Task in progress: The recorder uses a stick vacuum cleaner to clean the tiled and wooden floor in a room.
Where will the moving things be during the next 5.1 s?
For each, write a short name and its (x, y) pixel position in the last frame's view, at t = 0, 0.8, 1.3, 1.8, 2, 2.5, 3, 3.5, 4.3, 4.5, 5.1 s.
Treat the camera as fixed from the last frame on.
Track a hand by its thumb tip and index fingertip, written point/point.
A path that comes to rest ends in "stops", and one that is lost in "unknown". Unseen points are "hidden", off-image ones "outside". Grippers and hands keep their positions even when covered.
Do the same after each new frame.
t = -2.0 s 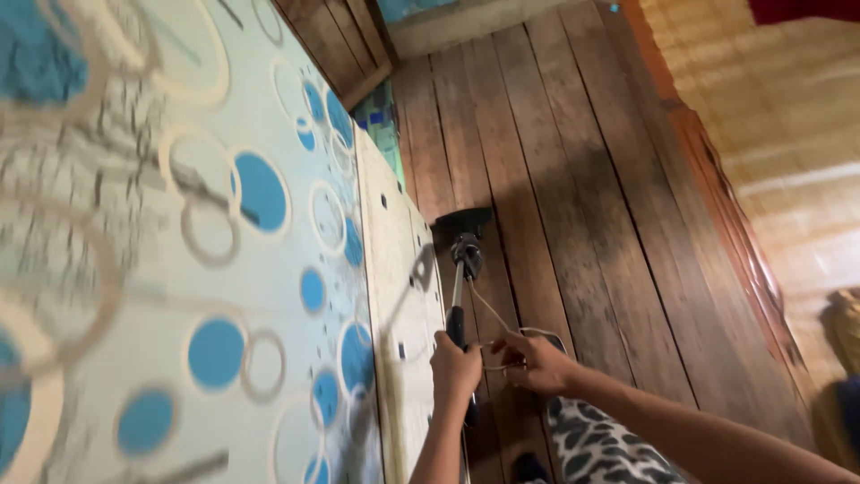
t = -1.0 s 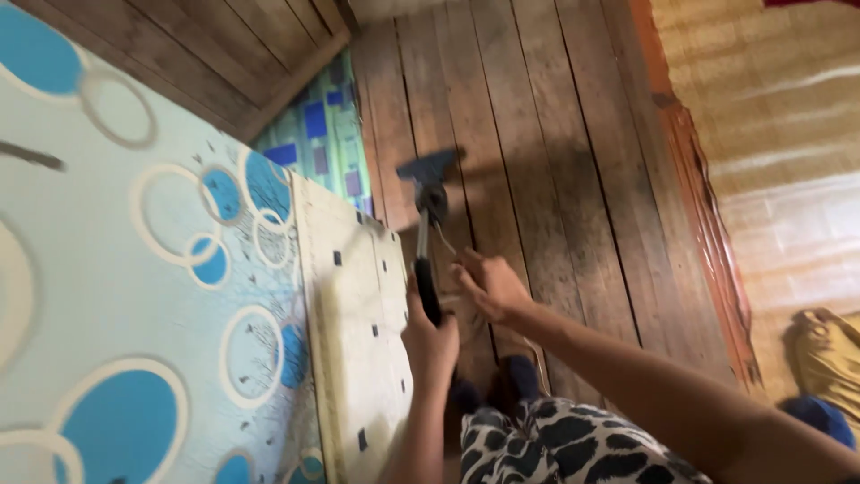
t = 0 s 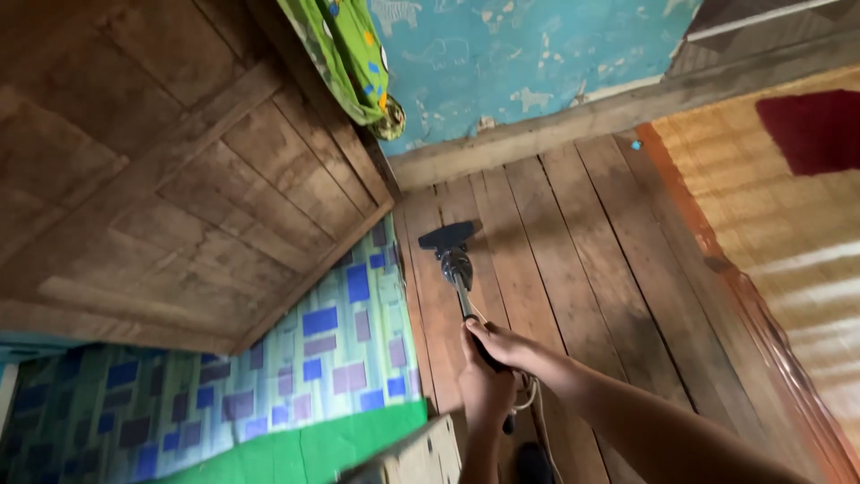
black and silver stick vacuum cleaner: (457, 270) (443, 237) (470, 328) outside outside (493, 405) (461, 270) (456, 224) (551, 408) (581, 480) outside
white vacuum power cord: (532, 391) (511, 355) (559, 480) outside outside (536, 476) (518, 354) (520, 318) outside outside outside
left hand: (504, 362)/(464, 328) (486, 330)/(450, 299) unknown
right hand: (470, 324)/(467, 339) (458, 293)/(465, 308) (498, 406)/(502, 413) outside outside (459, 378)/(457, 372) (461, 279)/(457, 288) (461, 271)/(460, 272) outside outside (729, 441)/(728, 437)

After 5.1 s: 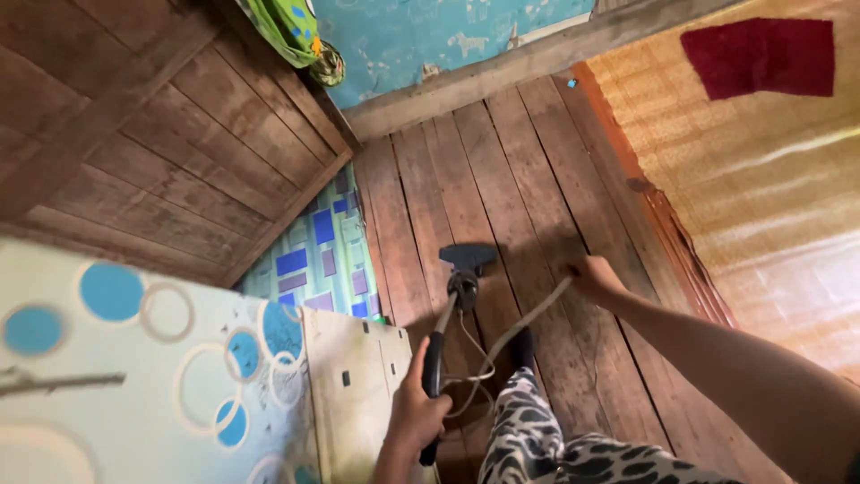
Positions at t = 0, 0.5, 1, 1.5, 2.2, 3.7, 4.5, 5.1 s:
black and silver stick vacuum cleaner: (461, 293) (451, 175) (442, 111) (441, 94) (522, 191) (459, 103) (460, 131) (508, 231)
white vacuum power cord: (517, 327) (521, 245) (528, 176) (524, 127) (594, 267) (543, 168) (541, 199) (592, 329)
left hand: (439, 406)/(422, 339) (449, 246)/(429, 207) (462, 171)/(439, 140) (468, 141)/(446, 109) (565, 237)/(532, 206) (517, 136)/(475, 136) (520, 179)/(481, 172) (568, 295)/(520, 285)
right hand: (561, 279)/(564, 279) (567, 229)/(579, 234) (560, 172)/(575, 190) (568, 135)/(568, 143) (578, 197)/(567, 191) (488, 146)/(484, 151) (489, 178)/(487, 182) (526, 281)/(525, 285)

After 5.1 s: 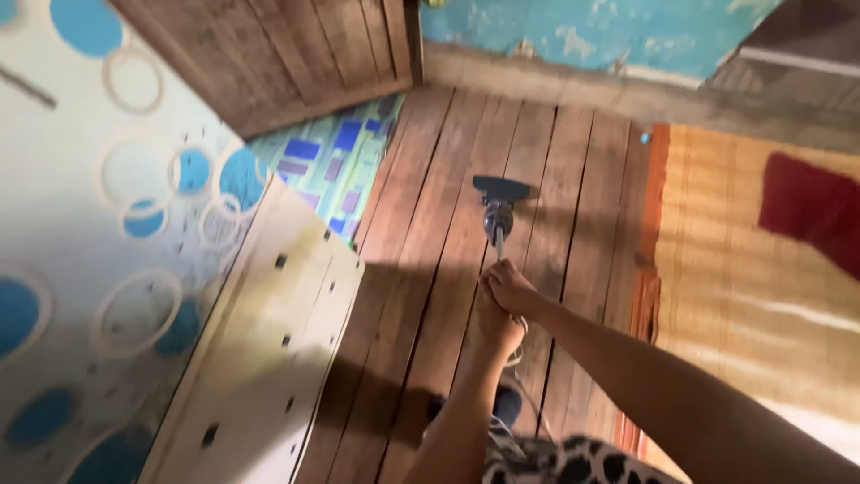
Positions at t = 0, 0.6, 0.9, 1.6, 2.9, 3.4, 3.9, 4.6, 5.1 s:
black and silver stick vacuum cleaner: (499, 225) (466, 399) outside outside (488, 461) outside (478, 483) (582, 297) (599, 205)
white vacuum power cord: (519, 352) outside outside outside outside outside outside (555, 443) (582, 331)
left hand: (516, 311)/(479, 277) outside/(426, 463) outside outside outside outside outside (569, 387)/(555, 358) (593, 284)/(579, 266)
right hand: (489, 279)/(486, 282) (440, 460)/(436, 456) outside outside outside outside outside (543, 341)/(536, 339) (569, 251)/(559, 255)

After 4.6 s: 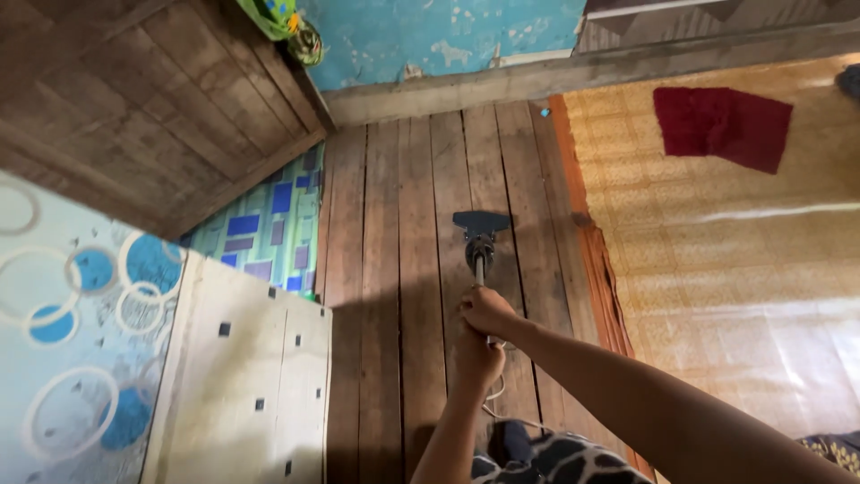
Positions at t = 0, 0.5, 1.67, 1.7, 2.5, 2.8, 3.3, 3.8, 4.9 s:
black and silver stick vacuum cleaner: (480, 255) (473, 174) (467, 82) (467, 86) (495, 262) (500, 310) (495, 410) outside (521, 278)
white vacuum power cord: (497, 391) (494, 286) (495, 202) (497, 208) (568, 396) (531, 472) (564, 483) outside (541, 428)
left hand: (492, 337)/(474, 317) (488, 242)/(473, 231) (487, 140)/(462, 133) (488, 147)/(462, 138) (530, 356)/(504, 330) (528, 424)/(503, 398) outside outside (536, 373)/(509, 355)
right hand: (462, 306)/(459, 307) (464, 222)/(459, 228) (466, 146)/(463, 148) (466, 152)/(463, 154) (492, 325)/(488, 327) (491, 383)/(485, 385) outside outside (495, 347)/(495, 350)

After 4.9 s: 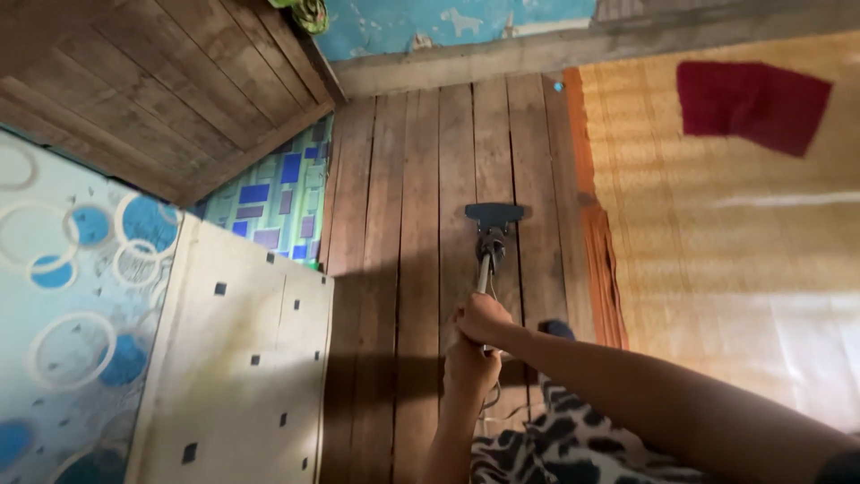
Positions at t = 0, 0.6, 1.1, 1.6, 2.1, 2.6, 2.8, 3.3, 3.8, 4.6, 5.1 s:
black and silver stick vacuum cleaner: (489, 251) (504, 107) (498, 92) (514, 166) (521, 305) (540, 373) (545, 357) (564, 242) (590, 167) (598, 158) (608, 95)
white vacuum power cord: (494, 395) (532, 214) (523, 212) (544, 249) (544, 368) (530, 437) (535, 419) (563, 292) (599, 219) (599, 276) (610, 142)
left hand: (493, 343)/(470, 324) (511, 180)/(494, 173) (513, 172)/(495, 164) (527, 267)/(507, 262) (527, 415)/(503, 399) outside outside/(503, 476) (546, 350)/(529, 332) (575, 249)/(540, 231) (589, 260)/(557, 238) (634, 187)/(609, 175)
right hand: (459, 317)/(461, 320) (482, 168)/(480, 170) (480, 169)/(478, 170) (493, 241)/(494, 244) (488, 375)/(493, 375) (470, 455)/(472, 456) (473, 442)/(474, 446) (509, 316)/(506, 318) (535, 221)/(527, 222) (555, 225)/(550, 229) (593, 169)/(585, 171)

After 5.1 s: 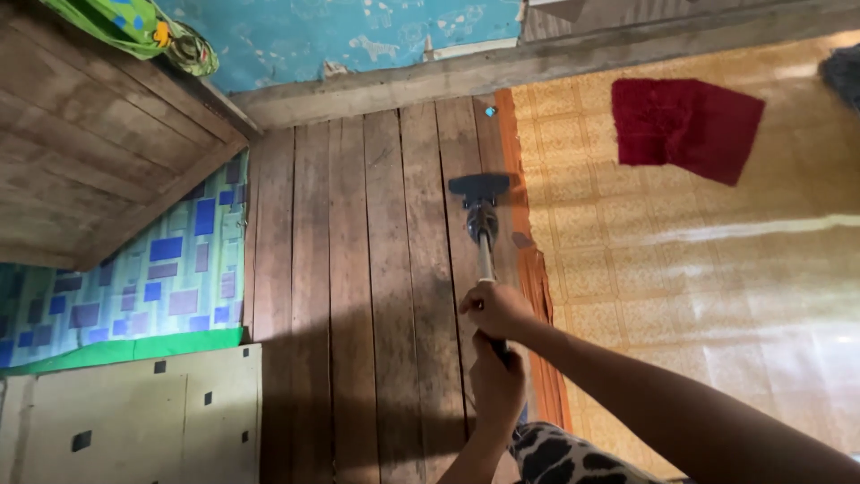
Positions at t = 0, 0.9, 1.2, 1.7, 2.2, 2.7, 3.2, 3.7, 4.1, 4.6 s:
black and silver stick vacuum cleaner: (482, 225) (469, 171) (466, 241) (469, 450) outside (486, 483) (530, 279) (534, 166) (536, 132) (544, 217)
white vacuum power cord: (486, 282) (503, 278) (470, 297) outside outside outside (511, 439) (529, 315) (543, 277) (569, 382)
left hand: (508, 351)/(484, 328) (492, 280)/(472, 265) (488, 363)/(463, 341) outside outside outside (506, 403)/(493, 382) (530, 272)/(515, 266) (547, 226)/(528, 224) (570, 327)/(545, 321)
right hand: (471, 314)/(464, 313) (463, 252)/(455, 252) (458, 327)/(450, 324) outside outside outside (471, 355)/(470, 345) (495, 244)/(490, 242) (509, 210)/(505, 209) (528, 306)/(524, 306)

